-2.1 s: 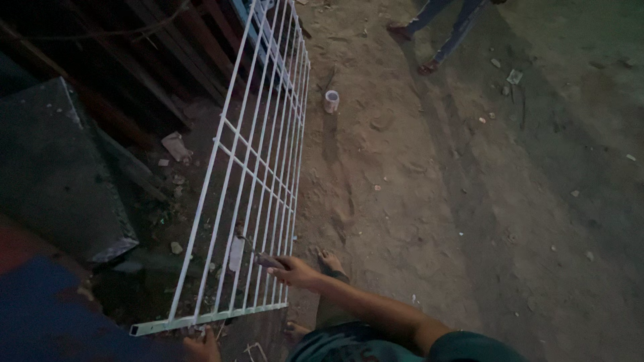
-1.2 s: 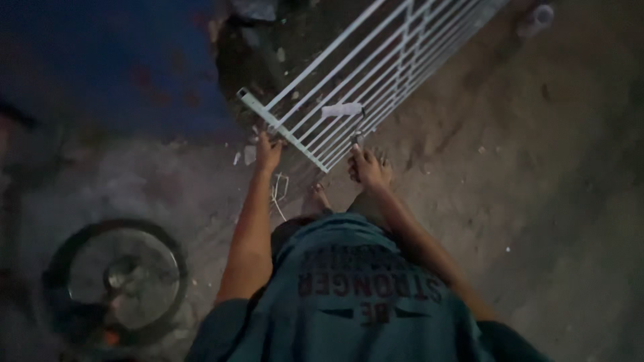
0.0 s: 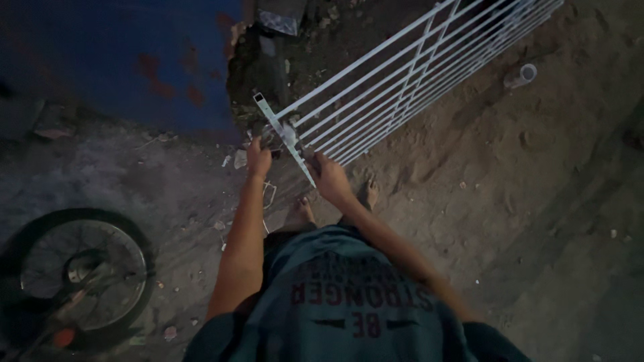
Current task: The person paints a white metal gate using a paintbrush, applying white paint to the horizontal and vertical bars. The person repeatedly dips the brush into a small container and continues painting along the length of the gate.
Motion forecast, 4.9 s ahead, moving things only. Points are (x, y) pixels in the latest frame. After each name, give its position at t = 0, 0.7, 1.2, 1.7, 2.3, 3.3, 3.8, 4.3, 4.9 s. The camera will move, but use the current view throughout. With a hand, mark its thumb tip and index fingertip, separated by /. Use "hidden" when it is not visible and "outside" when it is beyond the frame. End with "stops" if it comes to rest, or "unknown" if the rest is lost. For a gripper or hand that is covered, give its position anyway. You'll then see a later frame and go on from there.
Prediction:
small paint roller: (295, 142) (346, 103) (334, 106) (333, 121) (357, 100) (369, 96) (405, 62) (333, 111) (352, 103)
left hand: (268, 138)/(261, 120) (266, 133)/(265, 120) (269, 136)/(265, 112) (271, 138)/(265, 113) (266, 132)/(263, 108) (260, 147)/(261, 131) (255, 142)/(248, 135) (255, 139)/(250, 124) (252, 134)/(252, 129)
right hand: (307, 164)/(313, 158) (351, 127)/(358, 129) (345, 115)/(338, 130) (340, 142)/(331, 152) (357, 117)/(348, 131) (368, 116)/(357, 125) (401, 80)/(390, 95) (347, 138)/(352, 130) (366, 136)/(364, 157)

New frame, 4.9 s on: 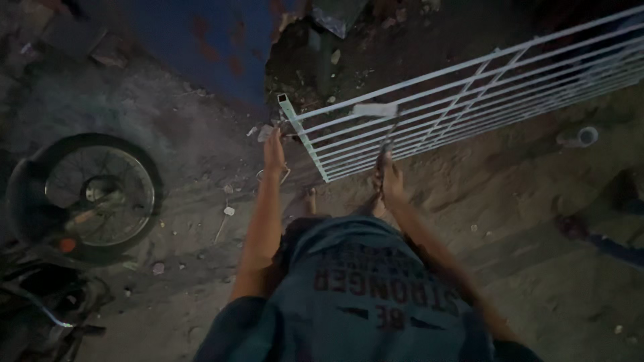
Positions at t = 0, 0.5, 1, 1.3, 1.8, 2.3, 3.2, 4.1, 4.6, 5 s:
small paint roller: (382, 117) (320, 141) (344, 128) (317, 135) (436, 102) (404, 107) (458, 87) (434, 99) (467, 93) (518, 78)
left hand: (276, 118)/(280, 113) (290, 130)/(287, 109) (289, 130)/(290, 98) (291, 126)/(293, 101) (287, 128)/(287, 101) (278, 132)/(277, 119) (336, 156)/(328, 143) (444, 56)/(460, 53) (446, 60)/(458, 62) (421, 65)/(439, 67)
right hand: (385, 153)/(377, 173) (325, 170)/(337, 163) (340, 149)/(339, 150) (323, 160)/(333, 159) (423, 110)/(424, 121) (392, 130)/(398, 133) (443, 105)/(446, 113) (429, 122)/(431, 128) (453, 113)/(452, 116) (499, 94)/(497, 101)

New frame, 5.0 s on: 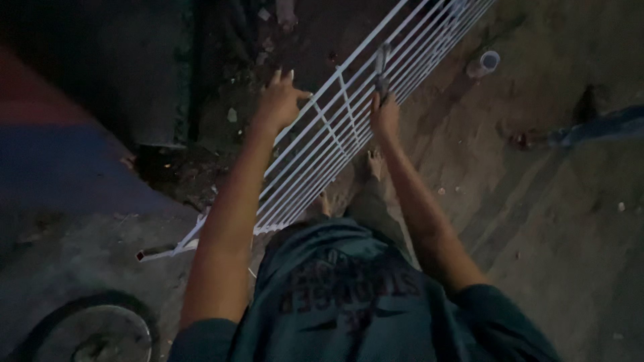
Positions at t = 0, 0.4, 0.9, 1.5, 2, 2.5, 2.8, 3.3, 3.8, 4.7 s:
small paint roller: (382, 66) (357, 97) (388, 65) (418, 37) (370, 86) (367, 87) (376, 65) (371, 84) (404, 36) (375, 61)
left hand: (290, 105)/(308, 95) (290, 113)/(309, 107) (299, 113)/(304, 111) (296, 107)/(304, 108) (303, 111)/(304, 114) (295, 107)/(304, 109) (290, 105)/(301, 106) (287, 109)/(299, 108) (303, 97)/(319, 86) (288, 94)/(289, 93)
right hand: (374, 90)/(379, 93) (358, 126)/(363, 127) (383, 93)/(392, 93) (414, 64)/(412, 71) (382, 117)/(376, 134) (373, 114)/(362, 126) (374, 93)/(364, 106) (371, 113)/(360, 128) (404, 61)/(393, 82) (380, 96)/(386, 92)

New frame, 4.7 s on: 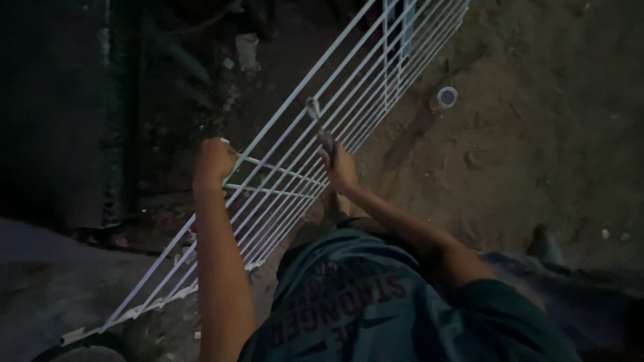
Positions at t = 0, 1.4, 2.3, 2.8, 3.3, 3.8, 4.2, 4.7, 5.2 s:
small paint roller: (316, 117) (376, 53) (392, 25) (400, 7) (360, 66) (410, 27) (395, 34) (409, 17) (376, 52)
left hand: (231, 154)/(234, 152) (232, 168)/(237, 166) (217, 178)/(212, 182) (216, 175)/(213, 181) (217, 164)/(202, 149) (217, 167)/(209, 170) (206, 173)/(201, 178) (210, 170)/(206, 174) (212, 183)/(214, 175)
right hand: (322, 150)/(331, 144) (373, 82)/(382, 86) (393, 56)/(395, 61) (399, 35)/(406, 43) (369, 96)/(375, 91) (412, 46)/(397, 63) (395, 60)/(379, 82) (406, 38)/(390, 55) (379, 82)/(380, 89)

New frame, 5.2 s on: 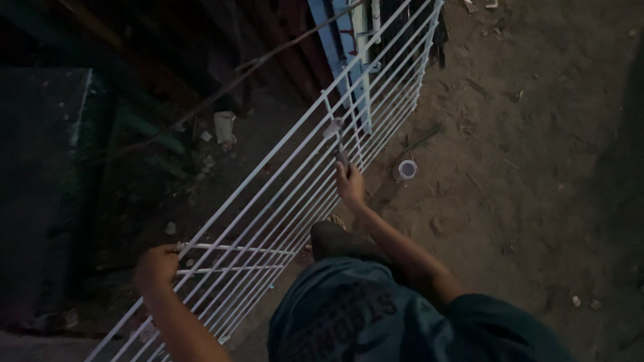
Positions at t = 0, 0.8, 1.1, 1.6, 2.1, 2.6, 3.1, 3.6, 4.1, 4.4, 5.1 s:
small paint roller: (335, 135) (321, 141) (338, 124) (373, 90) (366, 96) (345, 116) (331, 130) (368, 99) (366, 92) (377, 65) (401, 45)
left hand: (172, 257)/(176, 248) (175, 245)/(173, 251) (170, 250)/(162, 257) (260, 175)/(259, 144) (298, 127)/(301, 120) (291, 131)/(294, 131) stops
right hand: (338, 161)/(341, 165) (324, 168)/(329, 168) (338, 145)/(341, 148) (374, 106)/(375, 117) (377, 114)/(374, 122) (356, 137)/(359, 138) (343, 152)/(348, 154) (379, 112)/(380, 123) (385, 104)/(376, 117) (389, 79)/(380, 95) (408, 55)/(404, 81)

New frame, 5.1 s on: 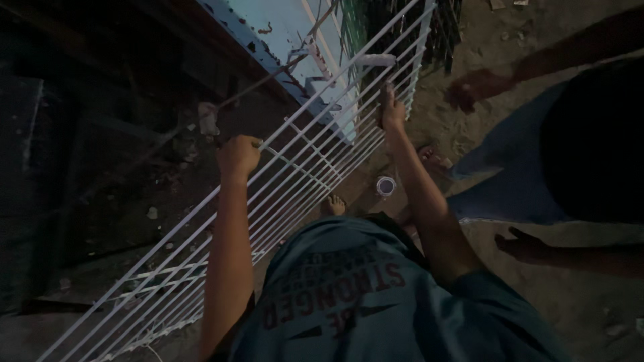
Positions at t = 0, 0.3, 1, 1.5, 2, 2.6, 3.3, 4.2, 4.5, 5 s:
small paint roller: (382, 66) (347, 110) (409, 40) (426, 30) (365, 99) (349, 108) (370, 86) (413, 44) (420, 40) (342, 121)
left hand: (255, 148)/(259, 142) (251, 149)/(256, 144) (250, 158)/(253, 154) (244, 164)/(250, 161) (251, 163)/(253, 159) (249, 153)/(255, 150) (239, 163)/(253, 154) (222, 179)/(235, 168) (221, 184)/(235, 172) (227, 177)/(238, 168)
right hand: (390, 78)/(382, 105) (359, 127)/(351, 143) (410, 49)/(393, 72) (425, 38)/(411, 61) (371, 138)/(382, 134) (346, 141)/(355, 135) (362, 110)/(365, 115) (404, 60)/(406, 68) (411, 56)/(412, 66) (351, 147)/(356, 149)

